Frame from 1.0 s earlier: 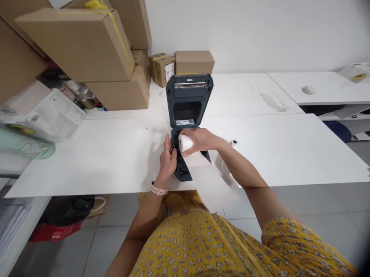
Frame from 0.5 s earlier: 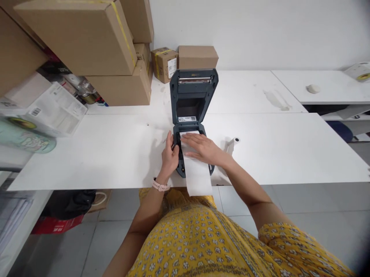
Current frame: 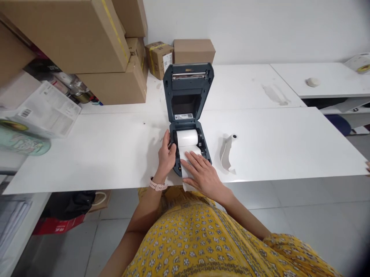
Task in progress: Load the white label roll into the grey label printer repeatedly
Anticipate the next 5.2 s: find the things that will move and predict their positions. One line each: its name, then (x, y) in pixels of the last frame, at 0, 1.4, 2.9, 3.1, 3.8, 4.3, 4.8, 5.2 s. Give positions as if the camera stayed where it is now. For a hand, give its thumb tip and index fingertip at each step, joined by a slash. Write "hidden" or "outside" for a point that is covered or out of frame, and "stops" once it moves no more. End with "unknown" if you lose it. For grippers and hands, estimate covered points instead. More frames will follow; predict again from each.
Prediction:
grey label printer: (187, 122) (191, 144) (191, 146) (190, 146) (189, 145) (189, 145) (191, 146) (192, 145)
left hand: (176, 143)/(168, 130) (190, 182)/(168, 152) (196, 189)/(190, 199) (189, 188)/(182, 198) (184, 179)/(169, 157) (187, 177)/(170, 154) (178, 174)/(170, 154) (169, 165)/(170, 145)
right hand: (183, 180)/(179, 160) (205, 157)/(202, 138) (201, 161)/(210, 141) (200, 164)/(195, 154) (191, 166)/(192, 156) (195, 162)/(193, 155) (210, 164)/(211, 146) (218, 161)/(213, 136)

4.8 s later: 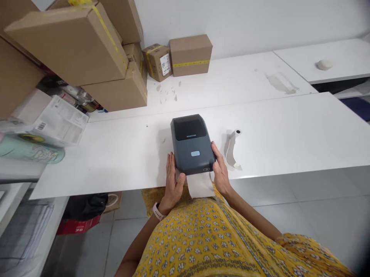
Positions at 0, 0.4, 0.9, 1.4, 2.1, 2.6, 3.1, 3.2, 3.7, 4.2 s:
grey label printer: (193, 145) (193, 144) (186, 124) (187, 121) (188, 124) (187, 123) (188, 123) (187, 122) (188, 121) (189, 119)
wide white label roll: hidden hidden (189, 138) (188, 136) (228, 128) (219, 133) stops
small white paper roll: (237, 134) (237, 134) (237, 134) (237, 134) (237, 134) (237, 134) (242, 132) (208, 140) (189, 146) (188, 145)
left hand: (182, 173)/(173, 154) (172, 165)/(171, 145) (179, 145)/(172, 136) (177, 146)/(175, 138) (175, 147)/(173, 137) (175, 146)/(173, 137) (175, 147)/(174, 137) (175, 147)/(174, 137) (175, 147)/(174, 136) (178, 145)/(175, 135)
right hand: (213, 162)/(213, 144) (220, 158)/(213, 134) (190, 62)/(191, 33) (185, 146)/(179, 132) (224, 137)/(221, 110) (240, 133)/(237, 118) (235, 138)/(224, 128) (210, 146)/(201, 136) (189, 148)/(183, 145) (193, 176)/(188, 166)

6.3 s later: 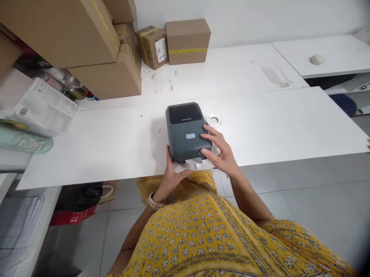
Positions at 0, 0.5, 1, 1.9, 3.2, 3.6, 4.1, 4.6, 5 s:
grey label printer: (187, 133) (188, 133) (188, 132) (188, 133) (186, 124) (183, 113) stops
small white paper roll: hidden hidden hidden hidden (185, 134) (185, 134) (186, 133) (256, 117) (229, 126)
right hand: (201, 150)/(200, 137) (198, 149)/(207, 130) (198, 150)/(207, 130) (202, 150)/(208, 132) (205, 107)/(204, 72) (203, 89)/(197, 80) (183, 135)/(177, 134) (260, 122)/(255, 106) (230, 130)/(229, 118)

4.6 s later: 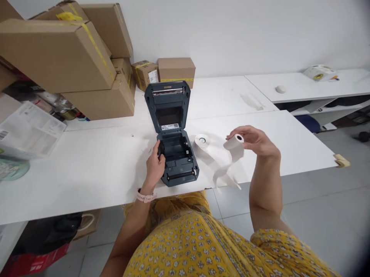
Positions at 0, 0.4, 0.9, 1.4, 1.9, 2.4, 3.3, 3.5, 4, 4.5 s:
grey label printer: (173, 135) (172, 133) (172, 134) (173, 134) (172, 127) (173, 132) (173, 133) (173, 132) (174, 137) (177, 155)
wide white label roll: (202, 144) (202, 144) (203, 142) (189, 144) (176, 146) (174, 147) stops
small white paper roll: (236, 142) (217, 146) stops
left hand: (162, 155)/(159, 141) (162, 154)/(160, 141) (163, 154)/(156, 139) (163, 155)/(157, 139) (162, 156)/(154, 140) (162, 155)/(156, 139) (170, 160)/(160, 149) (174, 170)/(162, 156) (178, 180)/(162, 160) (167, 173)/(159, 158)
right hand: (240, 145)/(234, 131) (217, 150)/(216, 138) (207, 149)/(203, 129) unknown

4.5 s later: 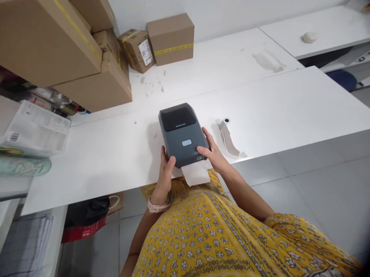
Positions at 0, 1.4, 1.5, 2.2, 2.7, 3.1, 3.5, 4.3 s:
grey label printer: (183, 136) (183, 137) (183, 136) (181, 136) (183, 131) (174, 114) stops
wide white label roll: (180, 130) (180, 130) (180, 130) (180, 130) (180, 130) (180, 130) (179, 129) (217, 109)
left hand: (174, 155)/(165, 142) (189, 179)/(186, 188) (184, 178)/(181, 187) (166, 156)/(162, 144) (155, 146)/(156, 130) (166, 136)/(159, 126) (169, 139)/(161, 122) (170, 140)/(159, 122)
right hand: (196, 145)/(202, 125) (194, 145)/(202, 123) (191, 144)/(200, 120) (189, 142)/(198, 117) (207, 131)/(200, 107) (166, 56)/(174, 21) (182, 124)/(173, 118) (215, 118)/(209, 87)

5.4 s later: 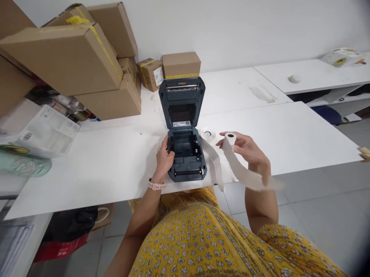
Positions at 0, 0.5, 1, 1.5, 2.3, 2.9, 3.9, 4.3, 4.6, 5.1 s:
grey label printer: hidden (182, 128) (182, 127) (182, 127) (183, 127) (185, 139) (186, 150) stops
small white paper roll: (230, 140) (184, 148) (184, 149) (184, 151) (184, 151) (184, 151) hidden hidden hidden hidden
right hand: (225, 147)/(217, 137) (182, 151)/(180, 148) (186, 172)/(179, 166) (188, 179)/(181, 172) (202, 197)/(190, 184) (201, 104)/(188, 103) (195, 166)/(204, 146) (196, 166)/(204, 146) (196, 166)/(204, 146) (186, 167)/(184, 163)

